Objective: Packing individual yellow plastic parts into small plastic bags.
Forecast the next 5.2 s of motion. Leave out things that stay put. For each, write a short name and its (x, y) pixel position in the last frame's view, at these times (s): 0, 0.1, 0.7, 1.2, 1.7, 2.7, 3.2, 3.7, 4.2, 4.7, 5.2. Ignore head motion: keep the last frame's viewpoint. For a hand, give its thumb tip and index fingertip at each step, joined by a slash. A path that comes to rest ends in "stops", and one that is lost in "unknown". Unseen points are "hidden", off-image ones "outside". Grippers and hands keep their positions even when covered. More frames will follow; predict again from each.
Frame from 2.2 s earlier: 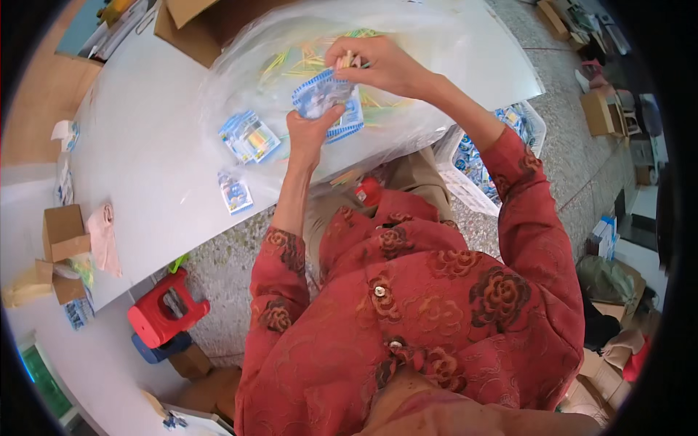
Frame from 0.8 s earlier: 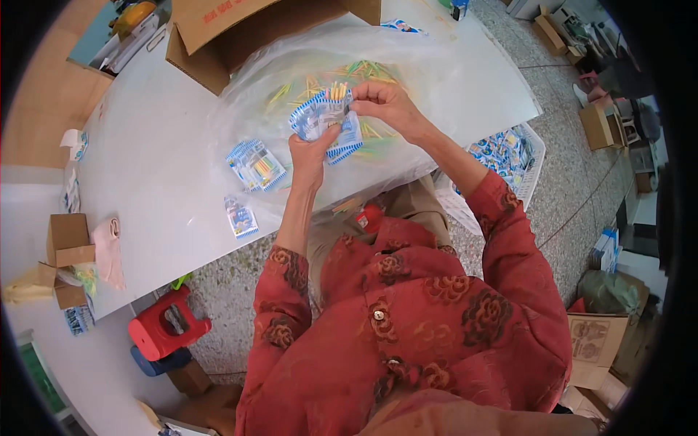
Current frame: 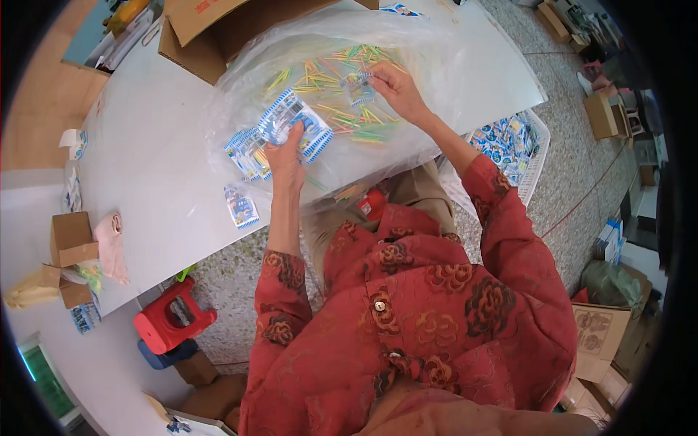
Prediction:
stack of blue-and-white plastic bags: (296, 125) (290, 126) (336, 130) (287, 181) (256, 188) (306, 163) (312, 177) (287, 183) (287, 178) (291, 176) (300, 171)
small blue-and-white plastic bag: (359, 87) (362, 86) (350, 97) (316, 127) (243, 152) (255, 155) stops
small blue-and-white plastic bag: hidden hidden hidden hidden hidden (294, 150) (305, 168) (273, 172) (275, 169) (279, 168) (290, 161)
left hand: (298, 124)/(290, 113) (295, 125)/(286, 115) (346, 139)/(343, 130) (300, 181)/(294, 171) (265, 184)/(256, 175) (312, 157)/(301, 143) (319, 180)/(310, 168) (291, 178)/(278, 167) (292, 178)/(279, 167) (296, 177)/(283, 166) (307, 172)/(295, 159)
right hand: (371, 81)/(367, 77) (374, 82)/(372, 78) (361, 94)/(353, 87) (311, 126)/(309, 124) (250, 145)/(250, 135) (319, 141)/(307, 126) (327, 143)/(323, 137) (353, 124)/(349, 111) (349, 122)/(346, 106) (350, 120)/(343, 115) (363, 113)/(367, 109)

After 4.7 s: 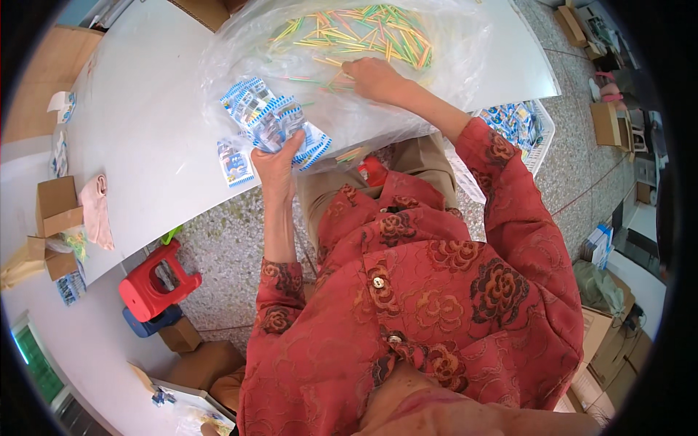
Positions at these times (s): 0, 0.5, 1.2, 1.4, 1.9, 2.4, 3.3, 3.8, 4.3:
stack of blue-and-white plastic bags: (292, 133) (304, 128) (336, 96) (336, 92) (334, 84) (318, 85) (316, 91) (329, 89) (328, 90)
small blue-and-white plastic bag: (280, 123) (293, 116) (349, 87) (350, 84) (347, 71) (323, 74) (324, 80) (341, 81) (339, 80)
bunch of colored plastic sticks: hidden (384, 62) (371, 37) (365, 42) (352, 52) (326, 51) (326, 59) hidden hidden
left hand: (298, 134)/(285, 121) (311, 129)/(298, 115) (352, 102)/(344, 86) (354, 96)/(348, 84) (352, 87)/(343, 73) (333, 85)/(321, 70) (332, 93)/(320, 77) (345, 93)/(335, 75) (344, 92)/(335, 75)
right hand: (358, 81)/(351, 76) (375, 74)/(379, 71) (364, 54)/(363, 52) (358, 60)/(358, 56) (348, 35)/(334, 34) (376, 47)/(375, 44) (374, 76)/(376, 72) (352, 30)/(350, 31) (351, 31)/(355, 32)

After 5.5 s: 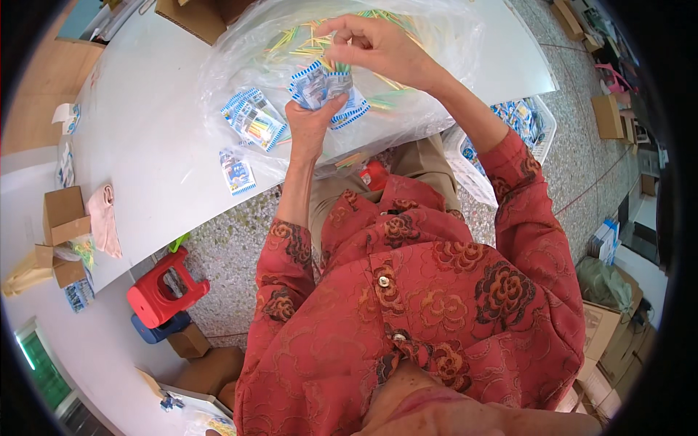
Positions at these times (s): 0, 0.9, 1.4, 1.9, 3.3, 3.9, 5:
stack of blue-and-white plastic bags: (326, 97) (297, 110) (239, 160) (281, 135) (313, 126) (313, 127) hidden
small blue-and-white plastic bag: (337, 87) (328, 55) (269, 113) (256, 119) stops
small blue-and-white plastic bag: hidden hidden hidden (278, 116) (307, 112) (306, 115) hidden
left hand: (342, 99)/(334, 83) (295, 110)/(289, 99) (235, 156)/(230, 149) (285, 126)/(277, 117) (322, 126)/(314, 112) (325, 127)/(320, 116) unknown
right hand: (331, 54)/(320, 39) (346, 34)/(343, 32) (270, 89)/(270, 87) (278, 109)/(288, 99) (320, 114)/(308, 97) (320, 116)/(318, 107) (359, 11)/(361, 7)

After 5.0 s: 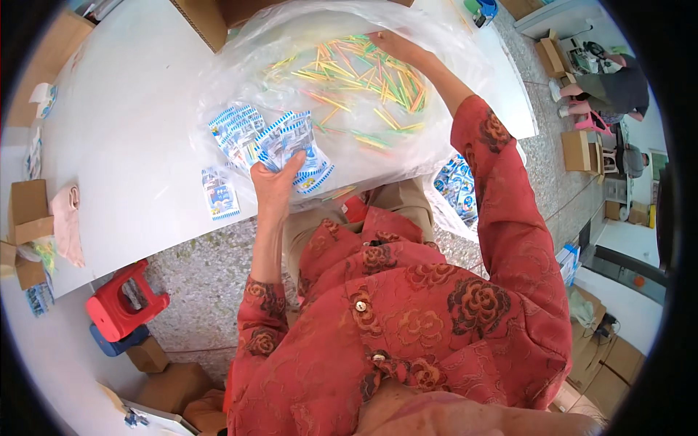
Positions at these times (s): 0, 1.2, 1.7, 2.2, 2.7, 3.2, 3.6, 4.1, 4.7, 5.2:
stack of blue-and-white plastic bags: hidden (291, 158) (317, 157) (335, 139) (339, 136) (344, 111) (338, 105) (329, 101) (322, 103) (285, 86)
small blue-and-white plastic bag: hidden (290, 140) (317, 138) (342, 124) (345, 122) (354, 93) (355, 88) (343, 90) (345, 73) (361, 67)
bunch of colored plastic sticks: hidden hidden (375, 66) (392, 65) (382, 84) (380, 61) (360, 94) (355, 88) (348, 81) (358, 74)
right hand: (364, 38)/(364, 34) (308, 40)/(316, 34) (361, 73)/(366, 68) (379, 79)/(373, 77) (370, 102)/(368, 97) (370, 71)/(358, 69) (381, 52)/(363, 44) (364, 77)/(353, 70) (371, 63)/(364, 60) (385, 61)/(379, 59)

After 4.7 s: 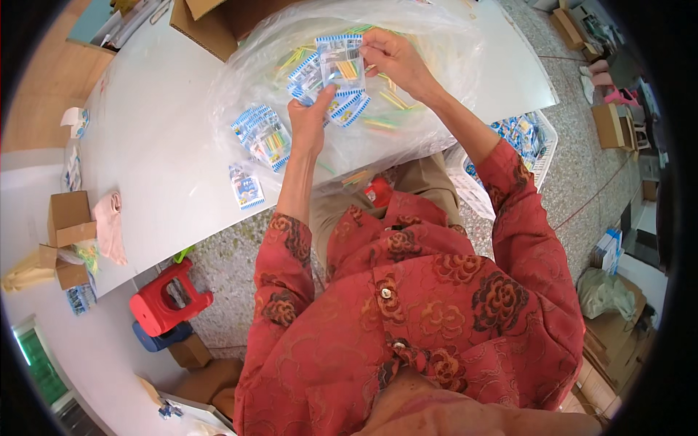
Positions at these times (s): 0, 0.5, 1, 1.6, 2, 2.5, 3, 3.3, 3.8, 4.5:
stack of blue-and-white plastic bags: (327, 94) (294, 84) (312, 103) (329, 121) (323, 134) (332, 138) (340, 134) (346, 134) (342, 135) (340, 132)
small blue-and-white plastic bag: (341, 62) (358, 55) (346, 71) (332, 91) (321, 111) (332, 115) (341, 112) (347, 112) (344, 115) (342, 91)
few yellow and orange plastic sticks: hidden hidden hidden hidden hidden hidden (372, 49) (363, 77) (359, 88) hidden
left hand: (333, 91)/(327, 80) (298, 90)/(291, 84) (312, 101)/(309, 87) (339, 129)/(336, 117) (327, 141)/(321, 136) (336, 145)/(330, 140) (341, 144)/(336, 136) (346, 143)/(341, 135) (342, 139)/(338, 133) (343, 141)/(339, 126)
right hand: (362, 49)/(357, 48) (378, 46)/(374, 45) (367, 56)/(361, 59) (339, 88)/(336, 89) (401, 76)/(393, 73) (391, 78)/(385, 75) (381, 52)/(374, 56) (368, 81)/(361, 77) (366, 99)/(363, 94) (361, 85)/(356, 82)

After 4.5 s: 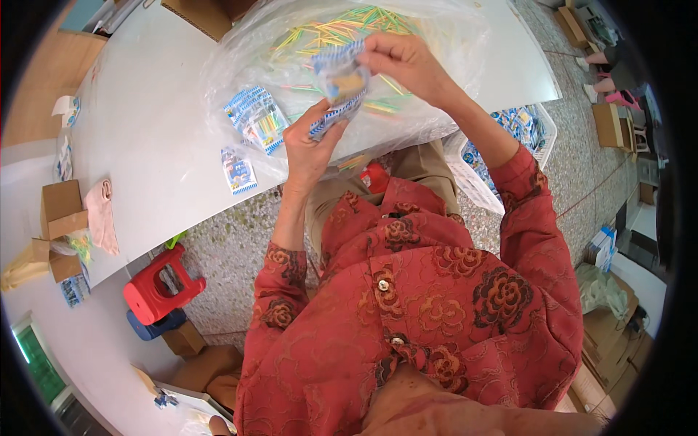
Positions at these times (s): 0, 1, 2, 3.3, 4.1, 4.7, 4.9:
stack of blue-and-white plastic bags: (337, 114) (281, 156) (308, 140) (327, 140) (303, 145) (306, 141) (306, 140)
small blue-and-white plastic bag: (341, 72) (255, 115) (260, 118) stops
left hand: (340, 124)/(337, 109) (288, 153)/(281, 144) (317, 136)/(313, 126) (339, 140)/(333, 128) (319, 142)/(308, 126) stops
right hand: (361, 67)/(356, 64) (275, 100)/(274, 90) (327, 112)/(332, 104) (346, 127)/(347, 119) (341, 47)/(347, 24) (336, 43)/(333, 36) (336, 42)/(336, 41)

